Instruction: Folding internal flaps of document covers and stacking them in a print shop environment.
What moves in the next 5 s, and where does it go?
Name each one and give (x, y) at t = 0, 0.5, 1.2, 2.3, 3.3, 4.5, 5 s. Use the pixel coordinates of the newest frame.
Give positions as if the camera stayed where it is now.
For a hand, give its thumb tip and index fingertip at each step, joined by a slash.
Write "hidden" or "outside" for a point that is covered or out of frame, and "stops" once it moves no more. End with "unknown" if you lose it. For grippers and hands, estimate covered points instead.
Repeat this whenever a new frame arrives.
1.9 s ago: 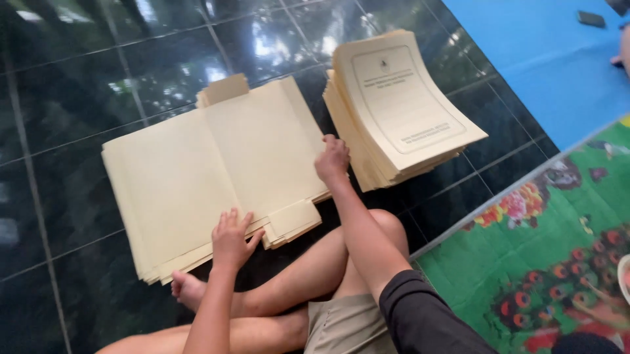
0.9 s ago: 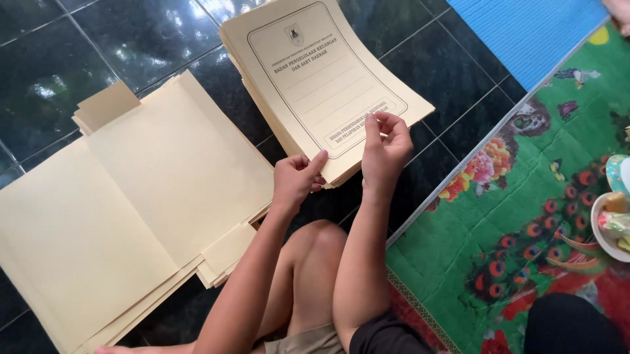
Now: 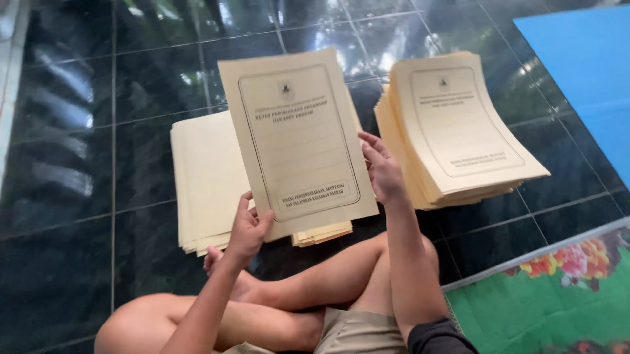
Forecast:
cream printed document folder: (298, 141) (270, 153) (254, 158) (269, 145) (268, 170) (252, 170) (260, 187)
left hand: (271, 213)/(260, 193) (285, 226)/(244, 197) (290, 228)/(263, 198) (220, 197)/(198, 176) (289, 230)/(302, 210) (279, 227)/(299, 206) (291, 258)/(318, 241)
right hand: (367, 147)/(362, 136) (283, 195)/(289, 181) (283, 195)/(281, 190) (345, 145)/(339, 153) (345, 147)/(343, 146) (314, 208)/(313, 190) (341, 156)/(346, 151)

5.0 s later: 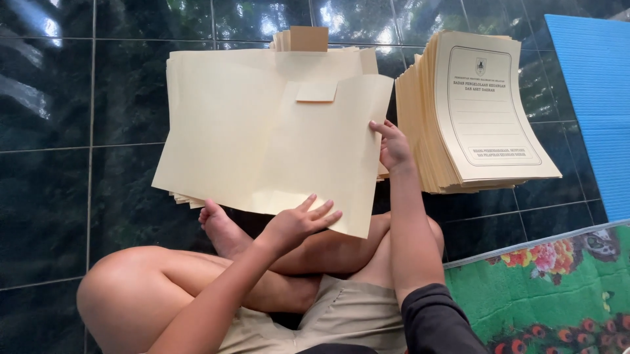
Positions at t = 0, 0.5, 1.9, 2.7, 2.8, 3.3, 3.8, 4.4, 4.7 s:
cream printed document folder: (276, 143) (277, 140) (265, 124) (268, 131) stops
left hand: (307, 224)/(341, 212) (324, 225)/(347, 206) (313, 181)/(317, 157) (313, 206)/(310, 181) (308, 201)/(308, 178) (293, 191)/(280, 160) (291, 186)/(268, 151) stops
right hand: (373, 123)/(377, 119) (377, 114)/(372, 118) (358, 129)/(358, 124) (320, 164)/(321, 147) (311, 162)/(317, 145) (281, 125)/(298, 105) (274, 94)/(286, 77) (269, 79)/(282, 65) (289, 78)/(302, 70)

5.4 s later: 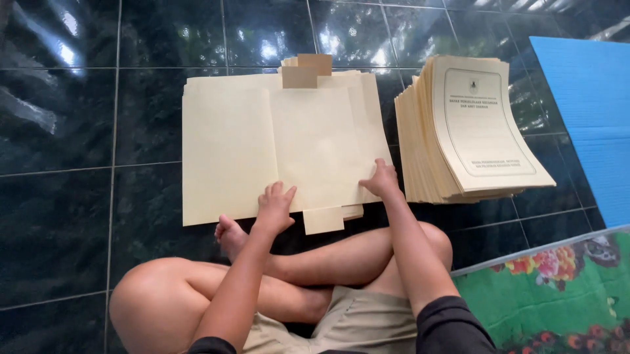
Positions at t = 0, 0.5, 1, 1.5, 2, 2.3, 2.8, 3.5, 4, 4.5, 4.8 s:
cream printed document folder: (278, 152) (288, 141) (300, 137) stops
cream printed document folder: (482, 124) (482, 124) (482, 124) (486, 134) (457, 133) (468, 132) (475, 134) (325, 118) (317, 130) (302, 119) (301, 107)
left hand: (289, 220)/(294, 188) (293, 200)/(294, 187) (366, 189)/(364, 181) (469, 169)/(455, 180) (428, 141)/(432, 141) (433, 153)/(426, 143) (441, 160)/(435, 153) (276, 171)/(277, 162) (290, 188)/(281, 172) (299, 185)/(292, 188) (256, 164)/(252, 164)
right hand: (358, 183)/(377, 162) (388, 162)/(386, 158) (473, 135)/(481, 130) (521, 151)/(523, 152) (495, 139)/(497, 137) (480, 135)/(482, 133) (467, 136)/(469, 134) (410, 132)/(408, 122) (338, 166)/(343, 147) (327, 148)/(330, 160) (361, 134)/(367, 142)

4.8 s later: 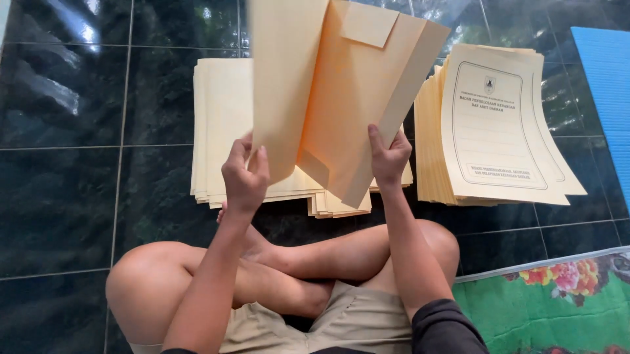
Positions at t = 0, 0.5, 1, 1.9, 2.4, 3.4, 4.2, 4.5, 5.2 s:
cream printed document folder: (313, 96) (316, 89) (312, 127) (310, 134) (303, 124) (300, 123) (293, 118) (293, 114) (292, 111)
left hand: (261, 149)/(258, 148) (256, 148)/(267, 126) (320, 203)/(328, 168) (314, 192)/(322, 192) (305, 184)/(311, 171) (325, 211)/(327, 175) (318, 198)/(317, 178) (313, 193)/(310, 169) (307, 186)/(303, 158)
right hand: (370, 126)/(376, 134) (388, 132)/(393, 119) (385, 127)/(375, 123) (392, 124)/(385, 121) (339, 181)/(332, 156) (388, 161)/(389, 150) (316, 162)/(327, 143) (309, 132)/(327, 115) (305, 89)/(322, 70)

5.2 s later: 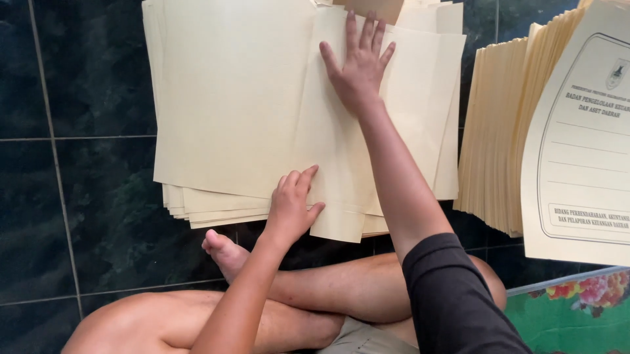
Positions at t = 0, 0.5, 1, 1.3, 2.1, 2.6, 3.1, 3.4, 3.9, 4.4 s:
cream printed document folder: (303, 101) (301, 103) (310, 112) (309, 113) (311, 110) (312, 109) (309, 106) (305, 112) (311, 117) (311, 117)
left hand: (318, 206)/(314, 167) (315, 204)/(311, 167) (322, 212)/(317, 178) (324, 217)/(315, 174) (324, 213)/(318, 169) (324, 212)/(318, 169) (322, 211)/(318, 168) (323, 217)/(319, 178) (326, 229)/(323, 205) (357, 230)/(350, 220)
right hand: (323, 47)/(353, 14) (321, 70)/(353, 35) (320, 198)/(356, 157) (321, 159)/(356, 118) (322, 76)/(361, 29) (314, 70)/(343, 22) (349, 81)/(377, 50) (353, 148)/(372, 116) (369, 219)/(377, 191) (371, 221)/(373, 210)

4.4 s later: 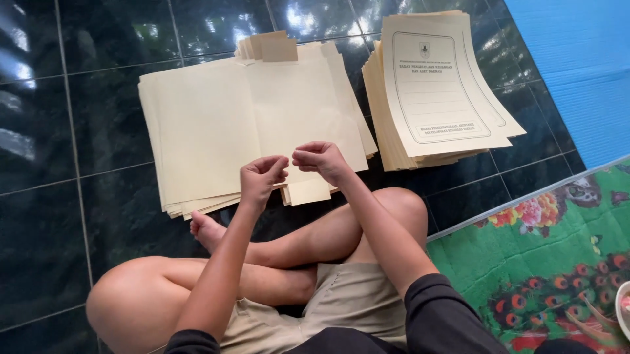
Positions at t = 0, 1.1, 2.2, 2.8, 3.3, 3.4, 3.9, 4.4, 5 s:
cream printed document folder: (435, 88) (431, 91) (265, 113) (273, 105) (259, 113) (257, 128) (248, 136) stops
left hand: (286, 160)/(283, 159) (394, 130)/(388, 121) (266, 171)/(223, 146) (248, 163)/(251, 160) (174, 149)/(172, 143) (178, 161)/(160, 135) (260, 183)/(250, 153) (294, 200)/(292, 168) (300, 204)/(290, 168)
right hand: (296, 154)/(298, 150) (423, 105)/(419, 99) (313, 132)/(301, 128) (306, 132)/(299, 128) (333, 121)/(352, 113) (326, 128)/(350, 112) (336, 124)/(344, 116) (330, 128)/(328, 122) (324, 130)/(325, 121)

